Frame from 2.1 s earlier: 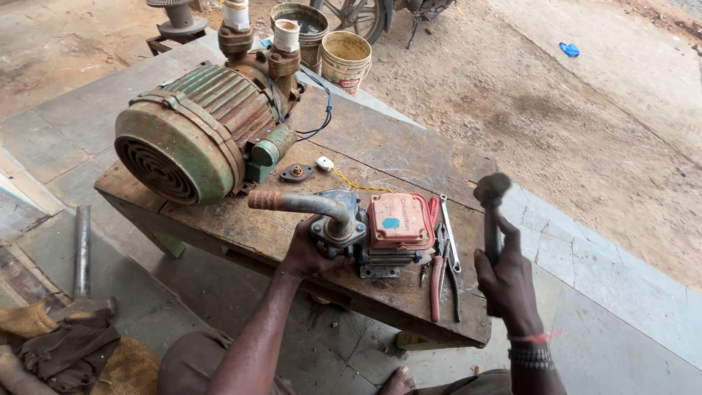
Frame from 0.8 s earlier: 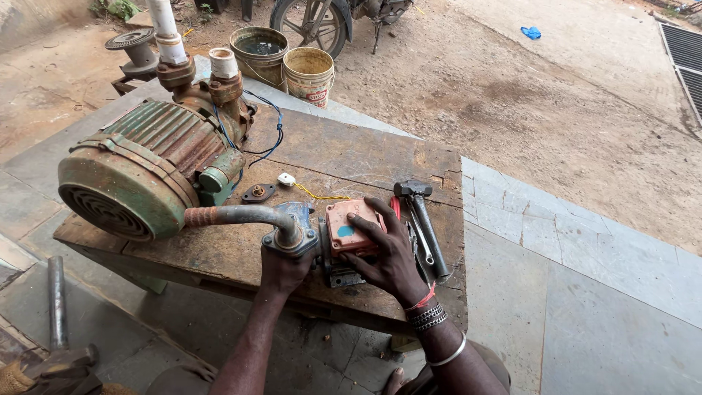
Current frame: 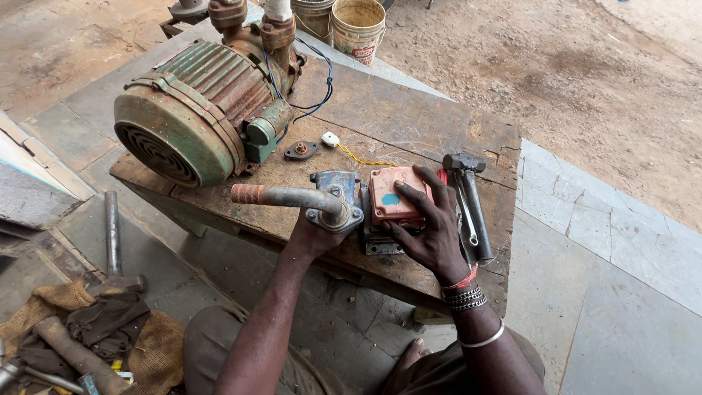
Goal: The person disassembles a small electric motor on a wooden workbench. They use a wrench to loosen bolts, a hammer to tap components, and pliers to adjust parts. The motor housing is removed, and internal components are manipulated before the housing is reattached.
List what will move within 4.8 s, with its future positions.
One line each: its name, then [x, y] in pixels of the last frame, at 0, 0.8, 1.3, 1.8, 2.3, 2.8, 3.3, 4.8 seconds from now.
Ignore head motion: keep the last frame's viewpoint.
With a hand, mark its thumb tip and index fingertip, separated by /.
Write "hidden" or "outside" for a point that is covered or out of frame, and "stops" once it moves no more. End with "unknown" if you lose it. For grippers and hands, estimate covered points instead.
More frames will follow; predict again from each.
blue pump housing with bent pipe: [333, 205] [331, 190] [334, 188] [333, 193] [335, 189] [338, 187] [339, 199] [336, 191]
left hand: [360, 218]/[352, 209] [344, 209]/[317, 139] [357, 206]/[350, 180] [356, 214]/[348, 184] [356, 213]/[351, 183] [354, 209]/[348, 177] [359, 218]/[356, 181] [356, 218]/[354, 185]
right hand: [384, 226]/[398, 186] [433, 202]/[440, 171] [465, 207]/[478, 211] [463, 202]/[479, 200] [385, 230]/[371, 197] [382, 225]/[375, 198] [386, 220]/[377, 195] [389, 218]/[377, 193]

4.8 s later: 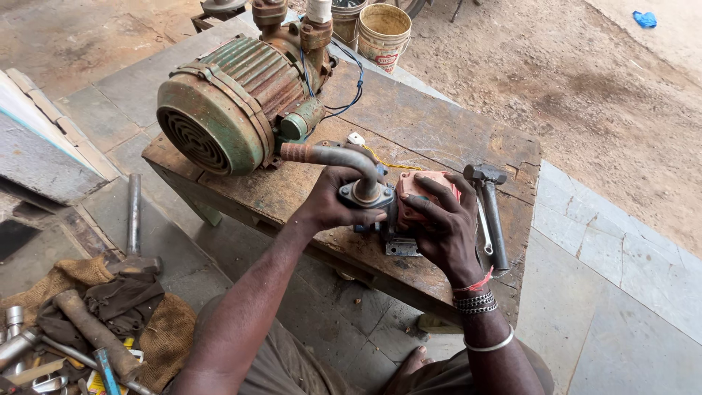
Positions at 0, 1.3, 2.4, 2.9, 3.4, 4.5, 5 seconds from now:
blue pump housing with bent pipe: [365, 192] [368, 177] [354, 178] [326, 200] [345, 205] [323, 196] [291, 187]
left hand: [383, 220]/[383, 188] [390, 202]/[385, 176] [374, 198]/[368, 166] [346, 223]/[341, 197] [362, 230]/[357, 198] [343, 218]/[339, 192] [270, 202]/[276, 168]

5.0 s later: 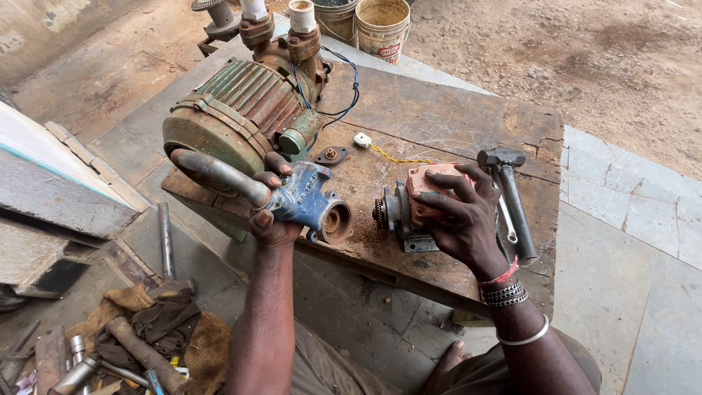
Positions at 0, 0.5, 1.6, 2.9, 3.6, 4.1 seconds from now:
blue pump housing with bent pipe: [292, 199] [357, 167] [365, 171] [355, 163] stops
left hand: [272, 215]/[275, 182] [364, 155]/[368, 148] [359, 141]/[357, 130] [340, 197]/[346, 197] [299, 210]/[320, 209] [205, 341]/[208, 346]
right hand: [417, 223]/[418, 199] [415, 222]/[416, 195] [451, 221]/[447, 188] [548, 167]/[473, 177] [548, 165]/[507, 167] [528, 183]/[519, 173]

